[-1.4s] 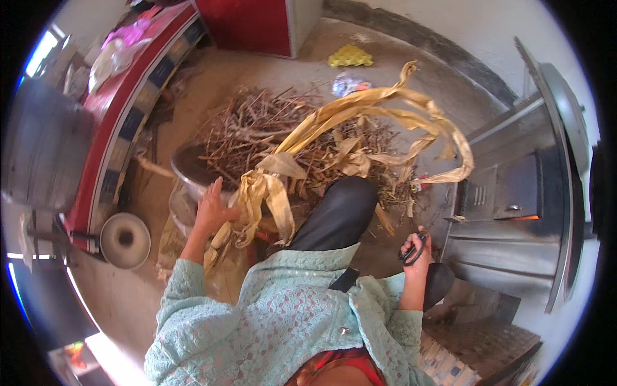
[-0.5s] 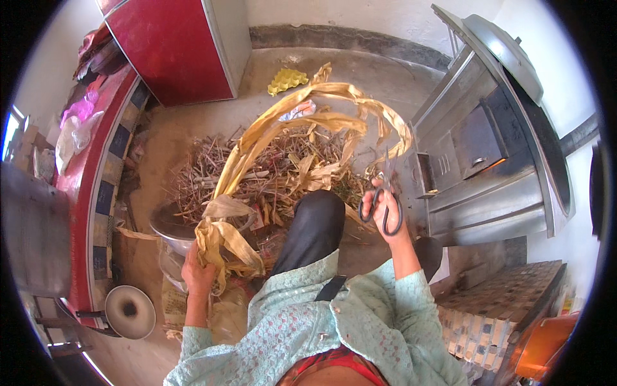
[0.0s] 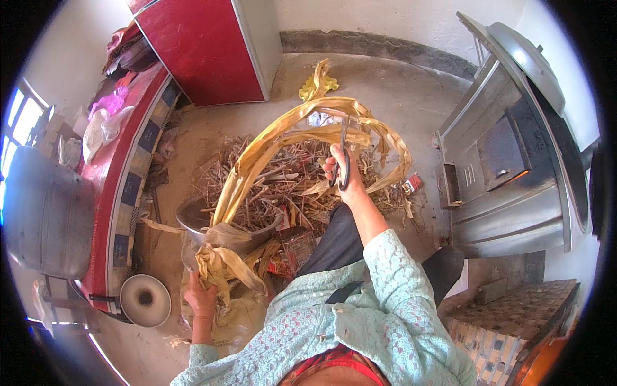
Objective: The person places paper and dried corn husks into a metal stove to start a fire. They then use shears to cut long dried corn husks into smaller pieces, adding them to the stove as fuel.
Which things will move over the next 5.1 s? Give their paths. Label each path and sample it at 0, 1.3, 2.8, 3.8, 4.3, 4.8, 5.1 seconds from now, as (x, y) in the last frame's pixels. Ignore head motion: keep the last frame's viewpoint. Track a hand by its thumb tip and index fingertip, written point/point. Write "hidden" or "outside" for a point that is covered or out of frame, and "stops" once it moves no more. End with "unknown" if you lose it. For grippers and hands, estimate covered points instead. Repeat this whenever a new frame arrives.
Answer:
black-handled shears: (342, 154) (339, 158) (334, 163) (335, 167) (329, 163) (331, 160) (329, 155)
bunch of long dried corn stalks: (246, 169) (258, 183) (257, 192) (253, 187) (241, 180) (240, 189) (239, 187)
left hand: (211, 286)/(201, 273) (220, 296)/(211, 276) (217, 308)/(215, 295) (203, 306)/(200, 300) (190, 307)/(193, 297) stops
right hand: (334, 147)/(333, 149) (330, 144)/(328, 154) (323, 152)/(326, 164) (325, 150)/(325, 168) (325, 148)/(316, 162) (332, 145)/(320, 152) (323, 148)/(317, 151)

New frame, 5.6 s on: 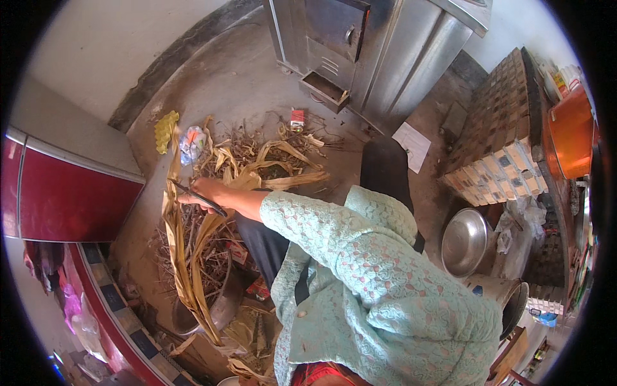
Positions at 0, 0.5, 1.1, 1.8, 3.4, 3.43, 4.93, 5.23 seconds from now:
black-handled shears: (197, 197) (202, 186) (196, 210) (196, 196) (204, 212) (202, 212) stops
bunch of long dried corn stalks: (183, 270) (186, 275) (173, 274) (181, 276) (199, 264) (199, 262) (209, 271) (200, 294)
left hand: (241, 355)/(235, 350) (244, 362)/(241, 359) (238, 357)/(230, 351) (243, 361)/(236, 355) (252, 339)/(247, 334) (253, 338)/(248, 334) (253, 345)/(248, 337) (239, 343)/(232, 336)
right hand: (180, 201)/(198, 204) (187, 185)/(198, 191) (181, 215)/(198, 218) (180, 193)/(189, 201) (189, 227)/(193, 218) (189, 227)/(194, 218) (183, 228)/(200, 225) (189, 229)/(204, 221)

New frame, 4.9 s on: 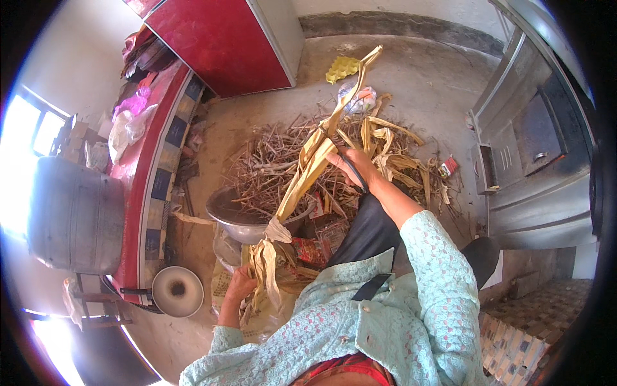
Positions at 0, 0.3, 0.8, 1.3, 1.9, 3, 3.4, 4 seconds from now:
black-handled shears: (347, 162) (343, 159) (332, 179) (340, 184) (344, 179) (344, 180) (353, 159) (351, 162)
bunch of long dried corn stalks: (291, 198) (265, 206) (272, 172) (301, 177) (305, 171) (291, 197) (280, 210) (281, 249)
left hand: (256, 279)/(259, 271) (248, 267)/(250, 258) (266, 223)/(258, 209) (295, 230)/(283, 219) (298, 225)/(288, 210) (284, 221)/(280, 203) (267, 220)/(249, 198) (259, 302)/(249, 282)
right hand: (327, 153)/(334, 164) (328, 159)/(339, 165) (318, 187)/(318, 176) (317, 185)/(313, 172) (330, 178)/(331, 171) (332, 175)/(339, 173) (340, 160)/(351, 163) (335, 160)/(345, 163)

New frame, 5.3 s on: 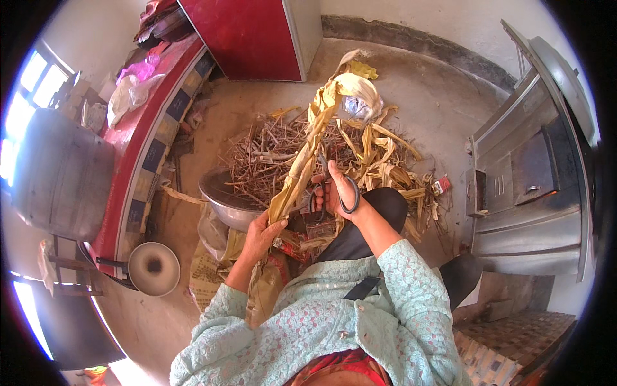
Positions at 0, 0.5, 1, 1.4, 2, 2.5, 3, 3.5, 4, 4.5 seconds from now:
black-handled shears: (328, 181) (331, 182) (321, 180) (320, 191) (317, 200) (320, 202) (319, 197) (322, 197) (325, 192) (318, 204)
bunch of long dried corn stalks: (299, 174) (292, 174) (272, 170) (277, 198) (278, 208) (275, 207) (274, 211) (271, 206) (264, 203) (240, 198)
left hand: (285, 220)/(285, 210) (278, 219)/(278, 207) (254, 217)/(264, 214) (251, 239)/(253, 238) (256, 246)/(258, 239) (251, 246)/(249, 251) (250, 249)/(243, 257) (249, 241)/(250, 243) (246, 228)/(242, 222) (252, 196)/(242, 175)
right hand: (335, 161)/(315, 181) (322, 170)/(322, 189) (309, 183)/(311, 180) (303, 192)/(307, 180) (318, 202)/(309, 190) (310, 204)/(306, 202) (305, 195)/(307, 191) (312, 194)/(320, 197) (311, 187)/(317, 198) (306, 195)/(303, 206)

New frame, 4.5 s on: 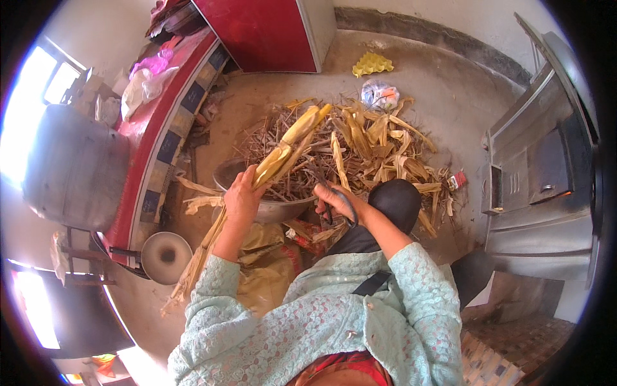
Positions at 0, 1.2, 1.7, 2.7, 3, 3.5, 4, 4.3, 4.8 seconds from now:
black-handled shears: (331, 195) (342, 179) (341, 171) (354, 188) (365, 183) (353, 185) (367, 186) (361, 188) (338, 197)
bunch of long dried corn stalks: (253, 188) (282, 194) (288, 178) (265, 219) (269, 221) (259, 223) (260, 223) (270, 214) (270, 188)
left hand: (264, 186)/(254, 165) (312, 179)/(311, 165) (246, 242)/(135, 200) (245, 233)/(242, 227) (243, 242)/(242, 233) (230, 243)/(229, 233) (240, 239)/(239, 229) (249, 236)/(245, 226) (271, 202)/(256, 192)
right hand: (319, 185)/(316, 197) (333, 179)/(334, 180) (330, 173)/(335, 178) (348, 166)/(344, 171) (348, 173)/(345, 176) (340, 178)/(347, 181) (348, 173)/(348, 175) (343, 175)/(349, 181) (315, 197)/(322, 192)

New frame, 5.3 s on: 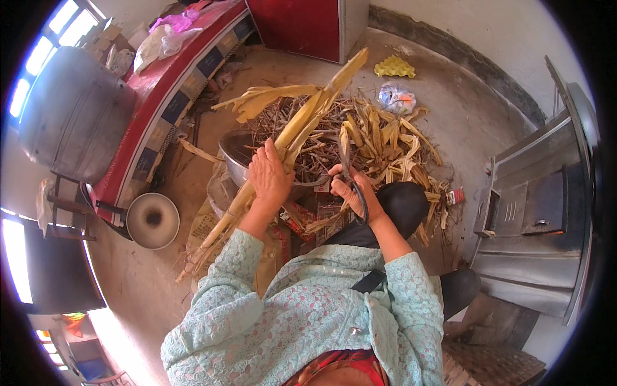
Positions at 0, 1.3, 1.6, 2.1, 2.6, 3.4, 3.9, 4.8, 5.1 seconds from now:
black-handled shears: (350, 180) (347, 176) (341, 179) (329, 171) (330, 171) (368, 176) (383, 176) (344, 172) (350, 176)
bunch of long dried corn stalks: (278, 159) (312, 173) (319, 160) (318, 148) (322, 150) (280, 192) (276, 183) (299, 160) (299, 170)
left hand: (289, 172)/(271, 140) (306, 180)/(308, 170) (302, 178)/(305, 165) (293, 178)/(292, 162) (297, 179)/(297, 168) (316, 176)/(324, 163) (277, 197)/(271, 152) (277, 175)/(275, 171) (282, 174)/(283, 170)
right hand: (332, 180)/(334, 177) (332, 172)/(337, 175) (332, 177)/(338, 179) (321, 173)/(331, 172) (324, 171)/(332, 178) (348, 163)/(349, 158) (377, 154)/(379, 150) (327, 178)/(334, 167) (334, 172)/(341, 168)

